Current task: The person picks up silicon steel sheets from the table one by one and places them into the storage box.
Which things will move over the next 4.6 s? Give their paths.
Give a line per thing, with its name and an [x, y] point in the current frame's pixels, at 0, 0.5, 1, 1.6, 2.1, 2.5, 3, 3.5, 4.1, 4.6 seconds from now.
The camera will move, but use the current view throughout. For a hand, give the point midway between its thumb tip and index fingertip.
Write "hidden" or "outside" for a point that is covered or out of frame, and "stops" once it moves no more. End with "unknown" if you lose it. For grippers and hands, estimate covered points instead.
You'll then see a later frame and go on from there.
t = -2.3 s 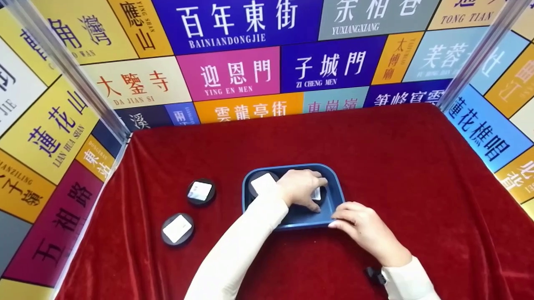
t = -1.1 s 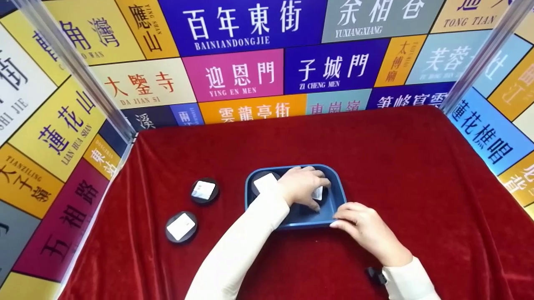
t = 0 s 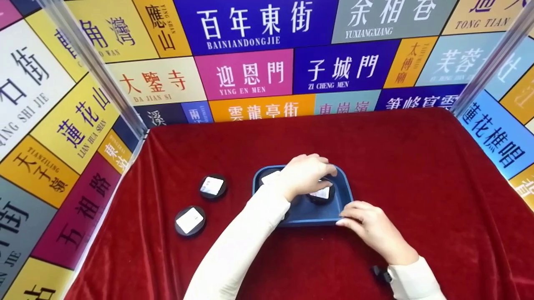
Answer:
left hand: [337, 177] [335, 174] [326, 178] [317, 178] [305, 176] [297, 177] [291, 177] [285, 178] [278, 176] [269, 175]

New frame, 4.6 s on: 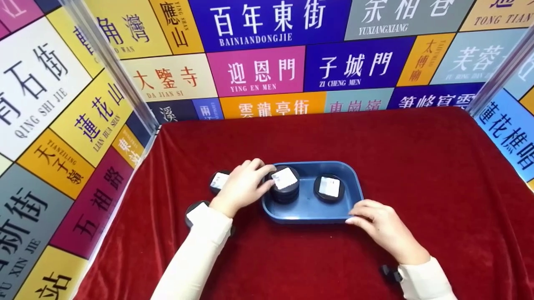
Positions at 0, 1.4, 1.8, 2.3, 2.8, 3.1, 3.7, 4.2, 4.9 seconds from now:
left hand: [279, 172] [256, 173] [250, 174] [247, 174] stops

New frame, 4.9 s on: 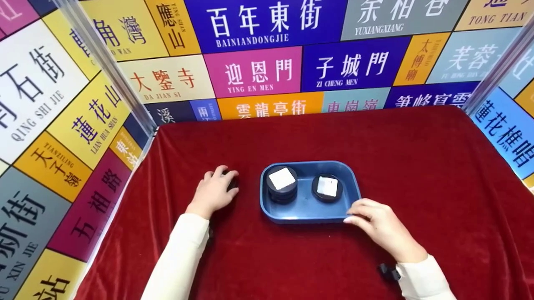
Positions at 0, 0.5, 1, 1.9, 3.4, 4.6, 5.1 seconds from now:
black round silicon steel disc with white label: [228, 180] [231, 179] [236, 177] [243, 176] [256, 177] [266, 178] [272, 178]
left hand: [243, 177] [246, 174] [252, 172] [259, 172] [273, 173] [284, 175] [290, 175]

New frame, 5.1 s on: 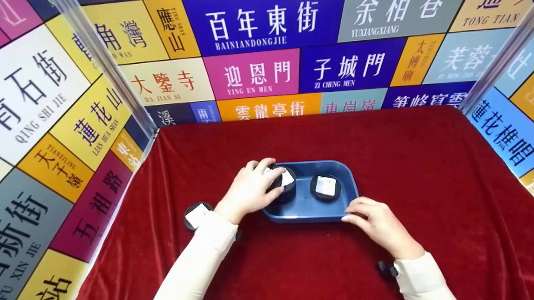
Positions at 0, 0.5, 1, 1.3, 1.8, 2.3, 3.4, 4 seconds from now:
black round silicon steel disc with white label: [270, 178] [280, 177] [284, 178] [289, 179] [295, 178] [303, 176] [311, 174] [318, 172]
left hand: [288, 175] [298, 174] [302, 175] [306, 177] [312, 175] [319, 175] [329, 172] [335, 170]

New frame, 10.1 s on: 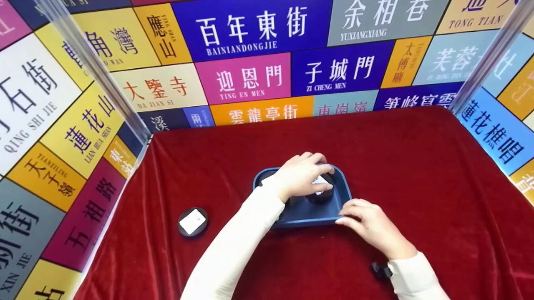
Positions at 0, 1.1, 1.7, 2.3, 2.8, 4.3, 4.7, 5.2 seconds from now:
left hand: [337, 177] [321, 180] [309, 179] [293, 183] [281, 185] [243, 200] [236, 202] [228, 202]

